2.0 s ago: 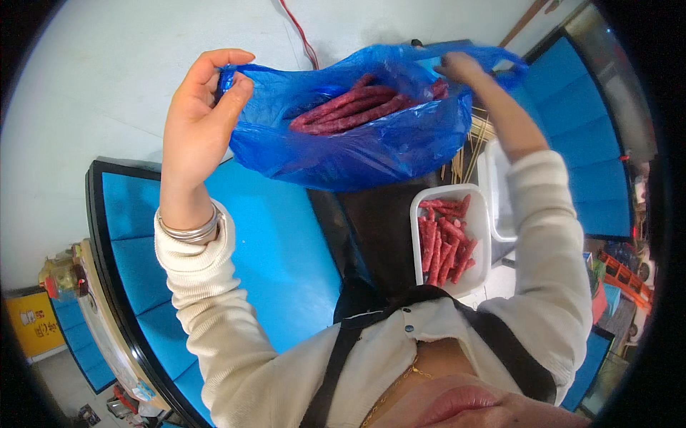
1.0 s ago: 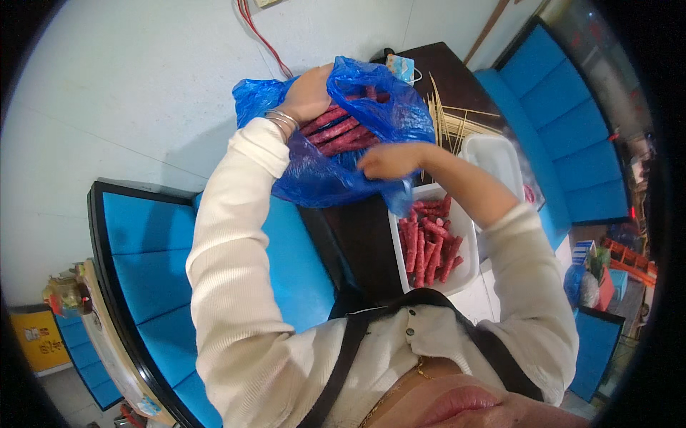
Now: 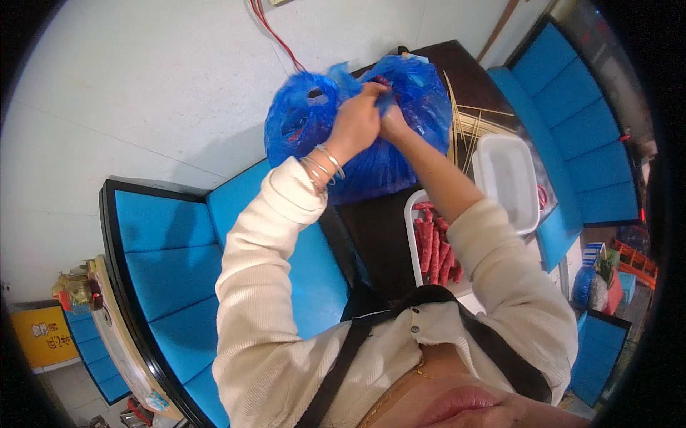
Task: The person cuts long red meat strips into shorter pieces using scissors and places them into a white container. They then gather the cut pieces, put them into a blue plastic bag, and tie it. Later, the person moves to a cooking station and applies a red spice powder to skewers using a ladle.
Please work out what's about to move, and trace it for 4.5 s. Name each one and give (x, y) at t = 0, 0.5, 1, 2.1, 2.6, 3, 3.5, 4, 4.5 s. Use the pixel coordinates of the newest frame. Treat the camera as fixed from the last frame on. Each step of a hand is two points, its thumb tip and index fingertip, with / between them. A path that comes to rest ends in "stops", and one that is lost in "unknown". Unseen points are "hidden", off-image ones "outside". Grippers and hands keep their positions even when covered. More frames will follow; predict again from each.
left hand: (368, 102)/(376, 87) (372, 96)/(369, 69) (370, 77)/(380, 84) (321, 83)/(326, 85) (315, 89)/(325, 90) (316, 78)/(322, 82) (312, 86)/(318, 90) (356, 107)/(356, 97) (357, 92)/(361, 97)
right hand: (366, 101)/(366, 86) (396, 77)/(391, 88) (384, 99)/(378, 94) (360, 103)/(358, 90) (386, 119)/(378, 114) (367, 136)/(358, 134) (357, 101)/(360, 109) (369, 103)/(361, 103) (374, 107)/(373, 105)

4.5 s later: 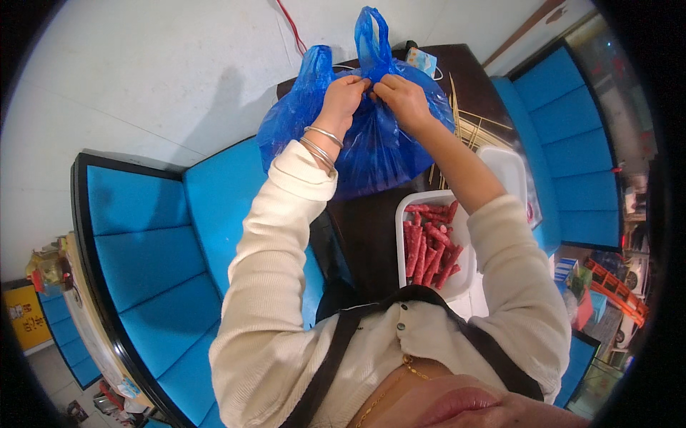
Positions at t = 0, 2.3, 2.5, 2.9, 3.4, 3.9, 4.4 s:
left hand: (364, 82)/(368, 88) (329, 57)/(335, 60) (327, 51)/(332, 52) (326, 51)/(332, 56) (344, 43)/(347, 48) (393, 70)/(382, 75) (366, 78)/(361, 68)
right hand: (381, 101)/(381, 99) (404, 98)/(405, 108) (418, 97)/(417, 109) (440, 111)/(435, 116) (376, 93)/(383, 72) (363, 84)/(365, 86) (363, 87)/(373, 98)

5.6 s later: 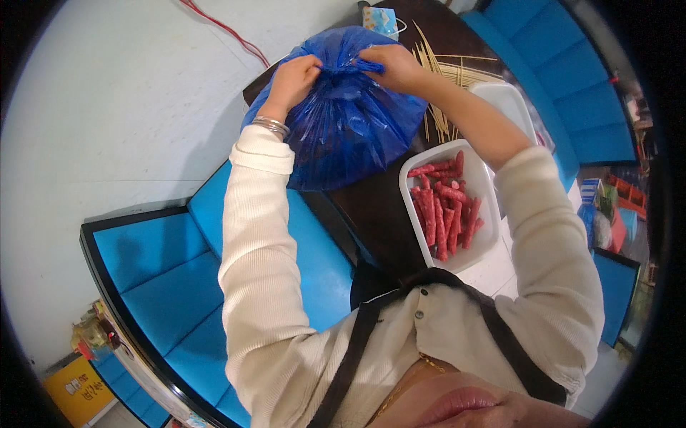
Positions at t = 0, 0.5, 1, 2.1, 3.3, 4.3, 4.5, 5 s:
blue plastic bag of meat strips: (341, 109) (341, 117) (378, 94) (378, 94) (378, 94) hidden hidden hidden
red-handled scissors: (541, 143) (541, 143) (541, 143) hidden (621, 111) (545, 20) outside outside
left hand: (316, 71)/(317, 65) (331, 88)/(333, 76) (242, 218)/(215, 213) (588, 202)/(585, 200) (601, 136)/(598, 134) (538, 14)/(533, 13) outside outside
right hand: (368, 70)/(358, 60) (342, 70)/(337, 79) (546, 120)/(546, 118) (539, 310)/(536, 312) (620, 110)/(618, 111) (543, 18)/(543, 22) outside outside/(511, 2)

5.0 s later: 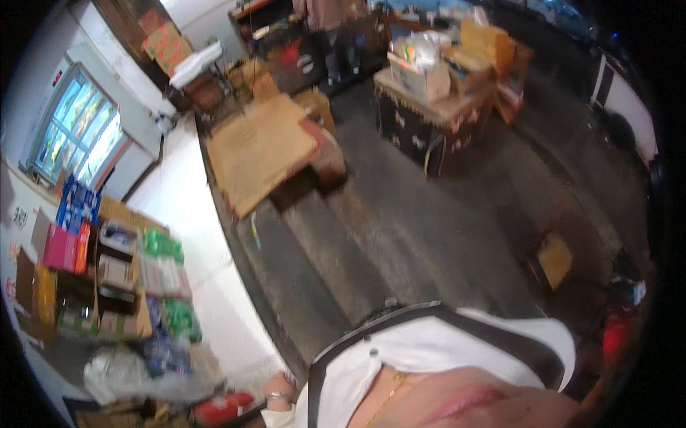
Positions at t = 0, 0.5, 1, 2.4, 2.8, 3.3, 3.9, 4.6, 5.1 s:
red-handled scissors: (359, 199) (323, 125) (372, 87) outside hidden hidden hidden hidden hidden
left hand: (293, 378)/(286, 376) (279, 177)/(274, 174) (340, 98)/(339, 96) (332, 39)/(328, 39) (336, 43)/(332, 45) (363, 40)/(362, 44) (350, 35)/(347, 38) outside (367, 24)/(367, 25)
right hand: (476, 337)/(476, 343) (326, 126)/(334, 125) (371, 88)/(376, 88) (350, 1)/(353, 1) outside outside outside outside (383, 11)/(383, 13)

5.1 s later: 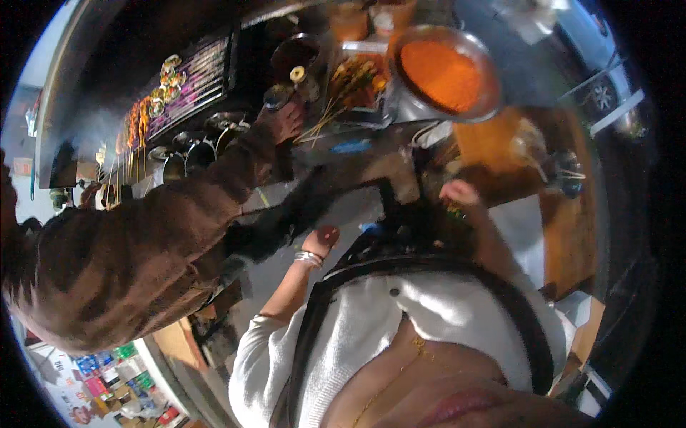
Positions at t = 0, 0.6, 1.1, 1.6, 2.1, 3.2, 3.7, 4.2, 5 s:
metal ladle with black handle: hidden hidden (359, 6) outside (454, 30) (462, 32) hidden hidden (385, 12)
skewer of red sausage pieces: hidden (365, 104) (367, 104) (375, 65) (419, 50) (430, 57) (312, 73) (303, 107) (505, 189)
skewer of round golden balls: hidden (364, 63) (364, 63) (364, 63) (364, 63) (364, 63) (364, 63) (368, 95) (524, 264)
left hand: (335, 235)/(338, 229) (330, 129)/(329, 127) (337, 124)/(331, 125) (354, 97)/(352, 97) (398, 67)/(396, 66) (413, 80)/(418, 84) (316, 119)/(319, 119) (297, 158)/(300, 157) (467, 203)/(468, 204)
right hand: (444, 189)/(439, 190) (351, 5)/(354, 2) (361, 11)/(357, 10) (402, 1)/(401, 2) (493, 47)/(490, 42) (502, 50)/(499, 46) (374, 17)/(373, 22) (346, 114)/(344, 119) (491, 269)/(489, 272)

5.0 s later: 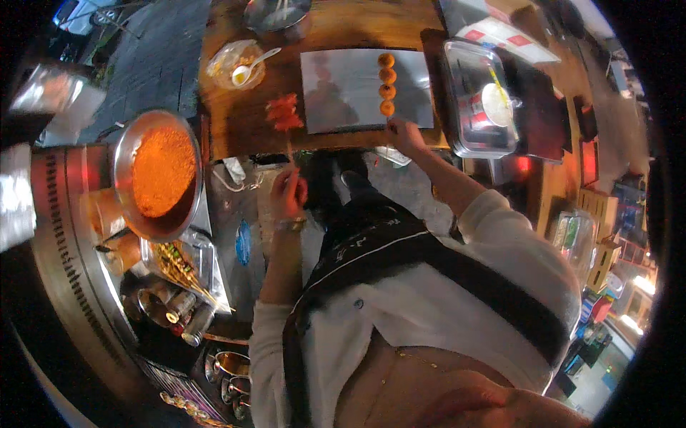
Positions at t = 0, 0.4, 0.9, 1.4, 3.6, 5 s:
metal ladle with black handle: (105, 248) (105, 248) hidden hidden (102, 189) (101, 182)
skewer of red sausage pieces: (284, 113) (321, 88) (329, 81) hidden hidden hidden
skewer of round golden balls: (387, 86) (401, 86) (403, 87) hidden hidden hidden
skewer of brown grilled strips: hidden hidden hidden (177, 260) (139, 190) (136, 185)
left hand: (294, 175)/(297, 170) (328, 129)/(328, 132) (260, 216)/(248, 214) (214, 280)/(220, 282) (166, 213)/(170, 204) (175, 220)/(182, 207)
right hand: (385, 131)/(389, 130) (400, 124)/(404, 124) (394, 103)/(398, 101) (122, 228)/(124, 221) (123, 124)/(121, 117) (127, 124)/(130, 118)

